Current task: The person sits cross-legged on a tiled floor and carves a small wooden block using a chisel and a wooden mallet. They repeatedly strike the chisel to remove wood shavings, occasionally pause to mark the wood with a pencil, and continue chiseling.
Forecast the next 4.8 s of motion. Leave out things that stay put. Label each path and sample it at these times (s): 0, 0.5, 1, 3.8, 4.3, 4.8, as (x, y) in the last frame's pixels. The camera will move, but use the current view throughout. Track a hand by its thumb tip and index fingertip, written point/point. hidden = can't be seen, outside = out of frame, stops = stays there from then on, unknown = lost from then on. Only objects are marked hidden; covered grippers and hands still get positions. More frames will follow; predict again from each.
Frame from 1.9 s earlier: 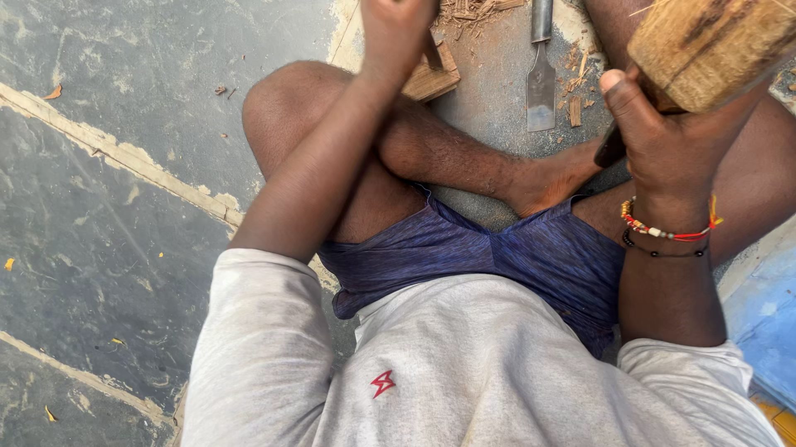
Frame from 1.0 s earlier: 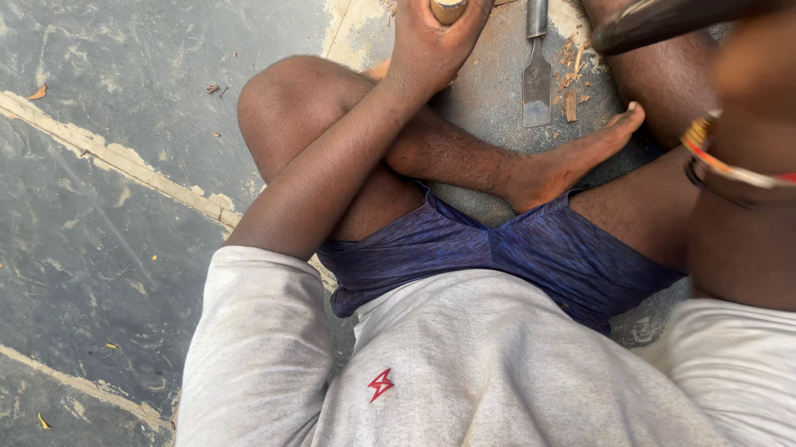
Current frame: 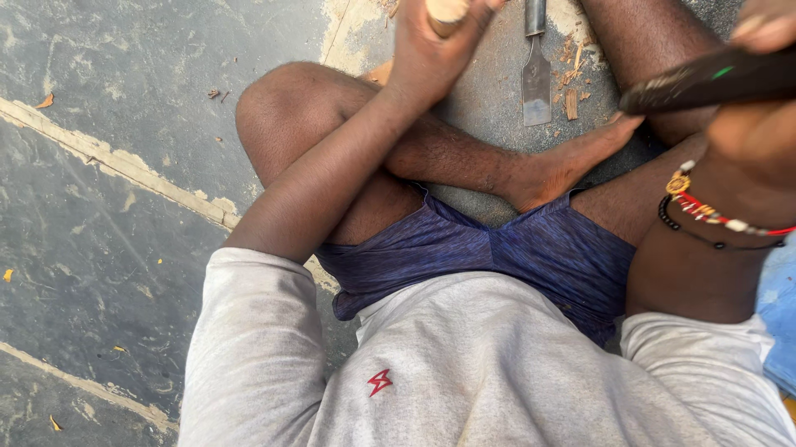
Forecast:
wooden mallet: (734, 75) (684, 23) (739, 66) (512, 74) (513, 72) (507, 40)
narrow chisel with wooden handle: (446, 15) (450, 17) (443, 14) hidden hidden (403, 35)
right hand: (711, 55)/(712, 62) (664, 5)/(666, 23) (711, 42)/(702, 63) (494, 123)/(501, 118) (493, 121)/(500, 116) (502, 98)/(528, 58)

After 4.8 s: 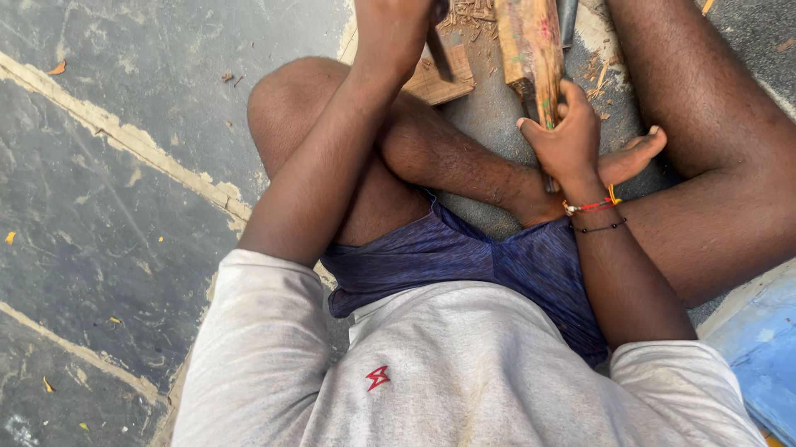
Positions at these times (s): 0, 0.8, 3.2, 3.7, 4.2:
wooden mallet: (532, 62) (572, 56) stops
narrow chisel with wooden handle: (437, 47) hidden (561, 43) (529, 72) (529, 72)
notched wooden block: (442, 77) (424, 76) (464, 98) (449, 84) (458, 106)
left hand: outside/(438, 5) outside (490, 90)/(478, 62) (475, 61)/(459, 39) (482, 117)/(447, 75)
right hand: (523, 119)/(554, 83) (428, 101)/(417, 66) unknown

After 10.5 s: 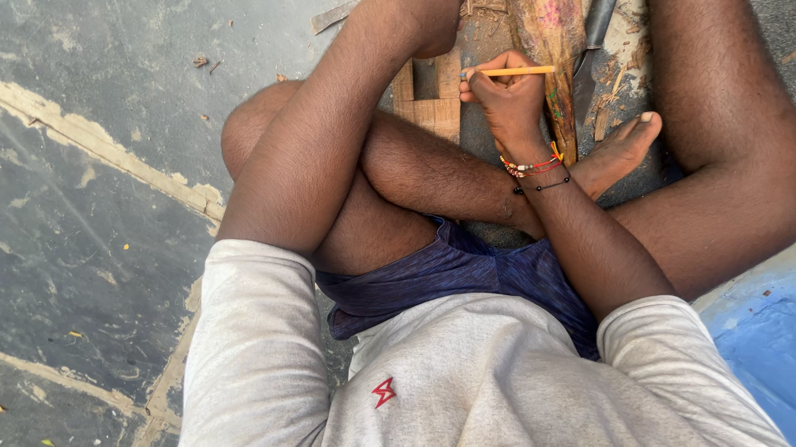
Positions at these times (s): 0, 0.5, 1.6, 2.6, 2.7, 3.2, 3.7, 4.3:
yellow pencil with blue tip: (510, 71) (507, 68) (510, 44) (514, 51) (514, 49) (520, 64) (519, 69) (524, 82)
left hand: (437, 21)/(426, 17) (438, 21)/(442, 2) (437, 21)/(438, 8) (457, 17)/(438, 16) (459, 22)/(436, 19) (460, 12)/(432, 1) (456, 10)/(426, 5) (436, 29)/(428, 2)
right hand: (475, 73)/(481, 74) (474, 69)/(478, 68) (475, 48)/(479, 47) (476, 46)/(484, 49) (477, 43)/(486, 47) (481, 64)/(490, 64) (483, 74)/(487, 73) (483, 88)/(491, 87)

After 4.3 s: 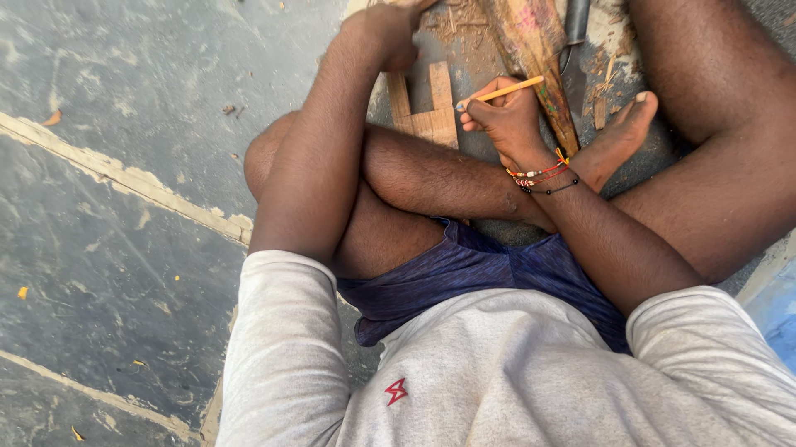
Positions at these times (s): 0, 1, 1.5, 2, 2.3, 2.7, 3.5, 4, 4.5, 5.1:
notched wooden block: (424, 115) (462, 120) (467, 99) (461, 81) stops
yellow pencil with blue tip: (502, 92) (594, 86) (561, 89) (557, 90) (554, 95) (554, 102) (554, 99) (553, 101) (552, 94) (554, 67)
left hand: (418, 60)/(410, 38) (431, 65)/(426, 51) (429, 76)/(433, 55) (420, 77)/(430, 62) (419, 74)/(427, 61) (420, 71)/(428, 59) (419, 73)/(428, 49) stops
right hand: (467, 103)/(473, 101) (547, 81)/(554, 80) (515, 89)/(520, 91) (507, 87)/(512, 90) (504, 91)/(510, 92) (502, 96)/(509, 96) (503, 94)/(509, 94) (500, 94)/(509, 94) (501, 91)/(507, 90) (501, 68)/(507, 70)

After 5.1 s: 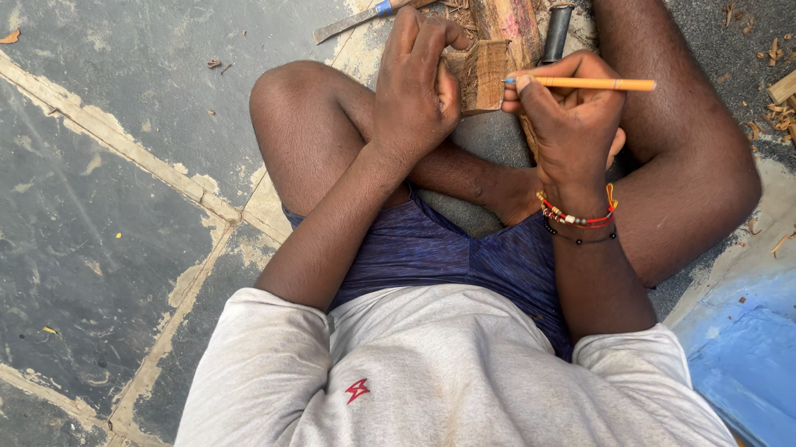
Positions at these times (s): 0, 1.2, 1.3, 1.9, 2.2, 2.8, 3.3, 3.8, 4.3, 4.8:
notched wooden block: (479, 78) (478, 82) (477, 83) (478, 82) (477, 80) (478, 82) (483, 83) (475, 80) (436, 24) (413, 15)
yellow pencil with blue tip: (581, 83) (582, 70) (582, 56) (590, 41) (586, 58) (587, 47) (592, 53) (568, 129) (546, 128) (521, 135)
left hand: (437, 68)/(454, 41) (435, 70)/(454, 44) (435, 71)/(455, 45) (437, 73)/(458, 47) (437, 71)/(456, 46) (438, 72)/(457, 56) (440, 75)/(461, 58) (440, 67)/(452, 45) outside unknown
right hand: (525, 74)/(533, 78) (527, 59)/(536, 63) (528, 49)/(536, 53) (533, 33)/(543, 39) (529, 49)/(538, 54) (531, 45)/(538, 48) (536, 47)/(541, 52) (519, 125)/(526, 124) (504, 126)/(511, 127) (478, 135)/(486, 141)

